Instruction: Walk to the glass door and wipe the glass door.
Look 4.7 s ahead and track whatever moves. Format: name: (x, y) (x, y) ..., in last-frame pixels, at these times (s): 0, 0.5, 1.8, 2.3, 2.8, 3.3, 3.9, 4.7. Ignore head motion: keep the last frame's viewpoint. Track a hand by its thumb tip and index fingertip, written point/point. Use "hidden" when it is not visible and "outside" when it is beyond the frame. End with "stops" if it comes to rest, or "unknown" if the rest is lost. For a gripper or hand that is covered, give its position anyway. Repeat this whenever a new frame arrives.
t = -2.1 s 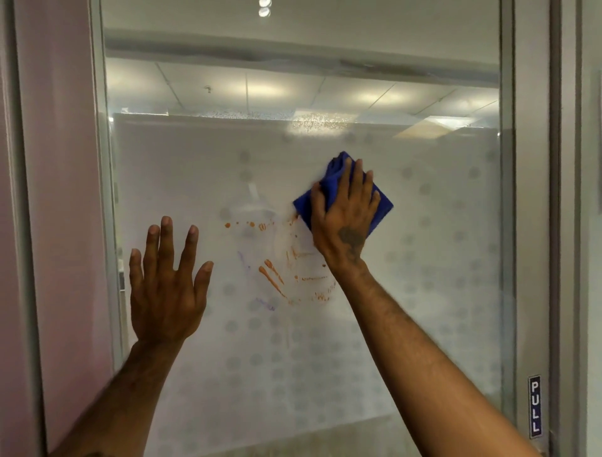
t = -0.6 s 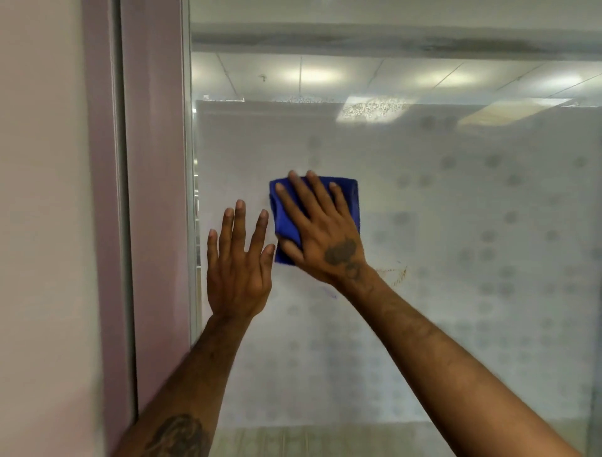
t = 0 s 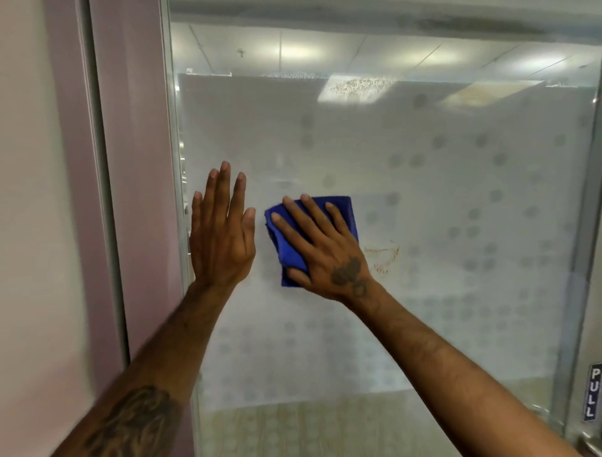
blue cloth: (311, 238) (309, 271) (418, 295) (392, 248) (411, 239) (350, 323) (469, 242) (361, 346)
left hand: (249, 205)/(235, 171) (256, 201)/(239, 163) (255, 202)/(239, 163) (255, 202)/(239, 164) (254, 202)/(237, 164) (255, 202)/(239, 164) (254, 202)/(238, 164) (262, 208)/(240, 172)
right hand: (281, 259)/(282, 210) (275, 289)/(283, 243) (404, 281)/(436, 266) (365, 237)/(403, 213) (390, 218)/(431, 209) (314, 341)/(329, 297) (460, 226)/(497, 213) (349, 353)/(336, 334)

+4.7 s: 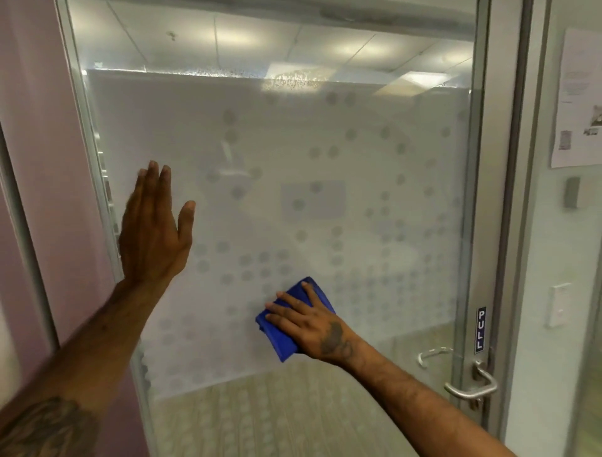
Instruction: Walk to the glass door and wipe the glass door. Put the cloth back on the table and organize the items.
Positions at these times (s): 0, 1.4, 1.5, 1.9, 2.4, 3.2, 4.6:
blue cloth: (294, 318) outside outside hidden hidden hidden hidden
left hand: (187, 202)/(163, 168) outside outside outside unknown
right hand: (284, 325)/(272, 311) outside outside unknown

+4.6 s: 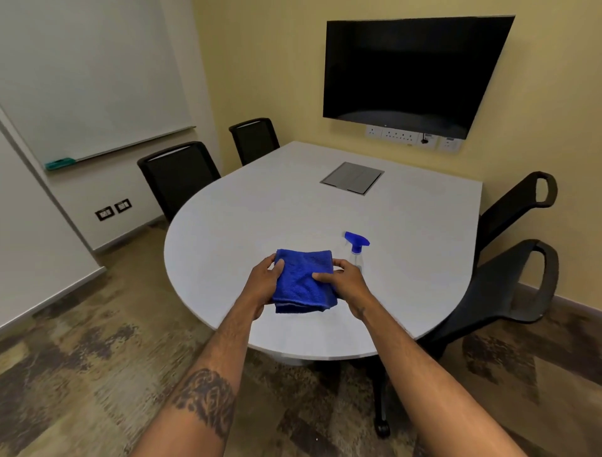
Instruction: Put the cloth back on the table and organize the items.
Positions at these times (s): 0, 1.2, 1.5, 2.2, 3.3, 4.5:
clear spray bottle with blue trigger: (356, 256) (356, 256) (356, 256) (356, 256) (349, 234) (306, 249)
left hand: (281, 259)/(281, 253) (304, 276)/(296, 266) (302, 284)/(297, 276) (308, 273)/(295, 262) (310, 284)/(294, 271) (310, 282)/(294, 271)
right hand: (311, 275)/(326, 263) (317, 270)/(324, 269) (315, 275)/(321, 275) (334, 267)/(340, 276) (346, 229)/(354, 222) (306, 244)/(311, 235)

